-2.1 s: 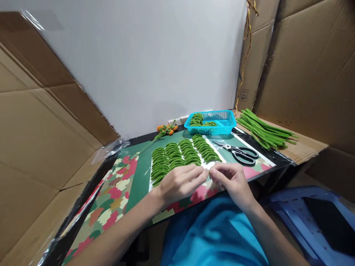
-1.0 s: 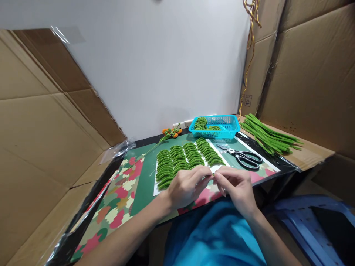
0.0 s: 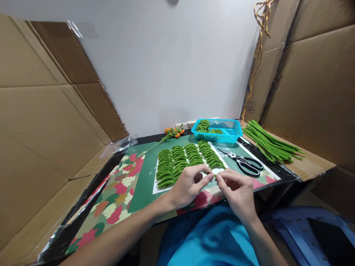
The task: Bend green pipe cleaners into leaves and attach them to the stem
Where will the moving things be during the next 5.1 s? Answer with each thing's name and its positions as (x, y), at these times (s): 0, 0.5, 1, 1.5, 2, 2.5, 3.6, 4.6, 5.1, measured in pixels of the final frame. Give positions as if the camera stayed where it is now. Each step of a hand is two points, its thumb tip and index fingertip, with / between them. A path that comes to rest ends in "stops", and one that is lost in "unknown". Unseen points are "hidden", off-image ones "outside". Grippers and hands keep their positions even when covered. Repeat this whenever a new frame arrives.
long green pipe cleaner: hidden hidden hidden hidden hidden hidden (266, 122) (241, 170) (228, 143)
left hand: (215, 176)/(213, 180) (213, 179)/(215, 183) (212, 181)/(214, 182) (213, 183)/(215, 184) (214, 180)/(211, 183) (220, 189)/(217, 193) (225, 153)/(214, 160) (212, 176)/(213, 178) (206, 160)/(206, 158)
right hand: (216, 175)/(216, 186) (217, 179)/(213, 180) (218, 178)/(215, 185) (217, 178)/(219, 188) (221, 176)/(222, 182) (261, 152)/(263, 154) (279, 131)/(277, 132) (272, 173)/(268, 177) (244, 161)/(240, 162)

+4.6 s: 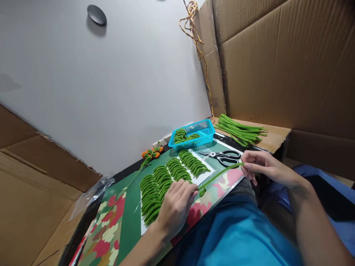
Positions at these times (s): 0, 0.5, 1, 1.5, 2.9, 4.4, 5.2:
long green pipe cleaner: (221, 174) (200, 152) (202, 168) (210, 164) (211, 170) (214, 182) (216, 182)
left hand: (196, 192)/(199, 193) (187, 176)/(188, 173) (197, 193)/(199, 184) (191, 188)/(200, 188) (199, 201)/(202, 201) (196, 200)/(200, 203) (198, 199)/(199, 200)
right hand: (245, 166)/(245, 169) (217, 166)/(217, 166) (201, 187)/(200, 184) (211, 180)/(211, 179) (211, 185)/(212, 186) (227, 173)/(224, 169) (234, 166)/(236, 160)

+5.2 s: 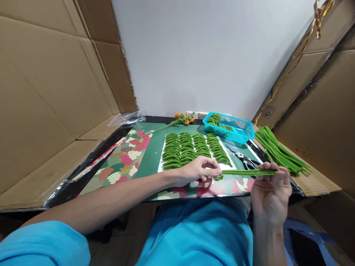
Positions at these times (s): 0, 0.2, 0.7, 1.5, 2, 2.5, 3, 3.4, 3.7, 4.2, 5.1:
long green pipe cleaner: (248, 172) (247, 172) (246, 170) (245, 170) (230, 177) (249, 173) (240, 167) (231, 168) (230, 169) (232, 170) (233, 171)
left hand: (227, 173)/(218, 175) (228, 173)/(217, 175) (226, 169)/(217, 172) (225, 164)/(216, 167) (223, 164)/(216, 164) (216, 150)/(224, 165) (222, 161)/(222, 174) (222, 160)/(228, 166) (222, 161)/(221, 169) (223, 162)/(219, 170) (226, 167)/(219, 175)
right hand: (281, 171)/(281, 168) (280, 171)/(281, 169) (277, 171)/(279, 168) (263, 168)/(260, 165) (228, 182)/(227, 184) (243, 171)/(240, 168) (245, 169)/(246, 165) (231, 171)/(233, 169) (230, 174)/(230, 170) (230, 173)/(230, 172) (227, 174)/(229, 170)

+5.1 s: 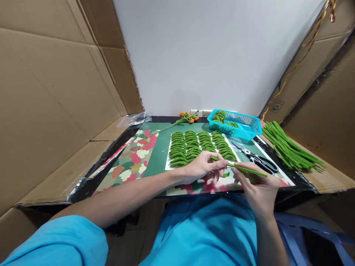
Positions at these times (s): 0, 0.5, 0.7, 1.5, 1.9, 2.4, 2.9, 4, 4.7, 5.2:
long green pipe cleaner: (240, 167) (238, 167) (239, 167) (236, 165) (229, 172) (229, 173) (228, 170) (227, 167) (229, 170) (226, 160)
left hand: (231, 163)/(225, 171) (231, 164)/(226, 166) (232, 162)/(228, 163) (231, 165)/(224, 165) (235, 174)/(226, 170) (234, 172)/(228, 173) (232, 167)/(227, 169) (228, 167)/(223, 167) (222, 169)/(228, 175) (230, 160)/(222, 162)
right hand: (233, 169)/(235, 165) (232, 168)/(233, 164) (233, 167)/(233, 163) (235, 172)/(230, 169) (230, 176)/(227, 179) (229, 176)/(226, 179) (232, 173)/(228, 167) (231, 170)/(226, 168) (226, 167)/(231, 176) (235, 166)/(224, 162)

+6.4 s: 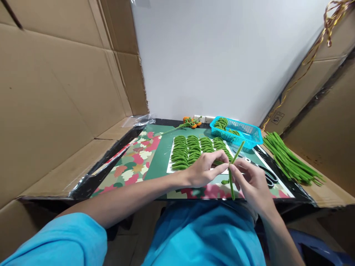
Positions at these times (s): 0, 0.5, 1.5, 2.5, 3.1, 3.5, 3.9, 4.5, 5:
long green pipe cleaner: (231, 166) (236, 173) (247, 167) (233, 174) (231, 170) stops
left hand: (231, 167)/(227, 169) (231, 166)/(221, 168) (234, 175)/(227, 175) (232, 165)/(226, 167) (237, 175)/(228, 177) (233, 171)/(227, 176) (232, 166)/(225, 167) (231, 169)/(225, 171) (231, 171)/(226, 173)
right hand: (229, 166)/(232, 176) (235, 172)/(235, 183) (250, 168)/(247, 167) (222, 172)/(221, 178) (224, 174)/(228, 182) (223, 172)/(227, 179) (230, 168)/(229, 175) (232, 168)/(238, 165) (231, 171)/(230, 166)

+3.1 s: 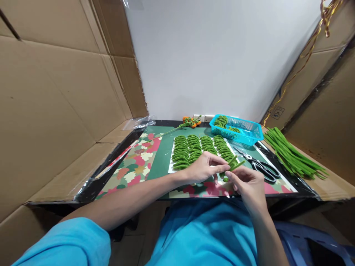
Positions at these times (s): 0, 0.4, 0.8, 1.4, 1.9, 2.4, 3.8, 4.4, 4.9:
long green pipe cleaner: (231, 167) (231, 167) (229, 163) (228, 164) (229, 166) (227, 164) (226, 162) (223, 163) (222, 164)
left hand: (237, 172)/(229, 174) (233, 169)/(228, 174) (232, 164)/(225, 165) (231, 167)/(226, 169) (232, 168)/(226, 171) (229, 164)/(224, 168) (232, 165)/(225, 167) (228, 169)/(220, 170) (228, 170)/(221, 171)
right hand: (224, 172)/(229, 179) (224, 170)/(229, 177) (230, 166)/(230, 173) (233, 165)/(238, 162) (231, 168)/(230, 164) (230, 170)/(226, 166) (231, 168)/(230, 166) (228, 170)/(227, 166) (229, 171)/(226, 166)

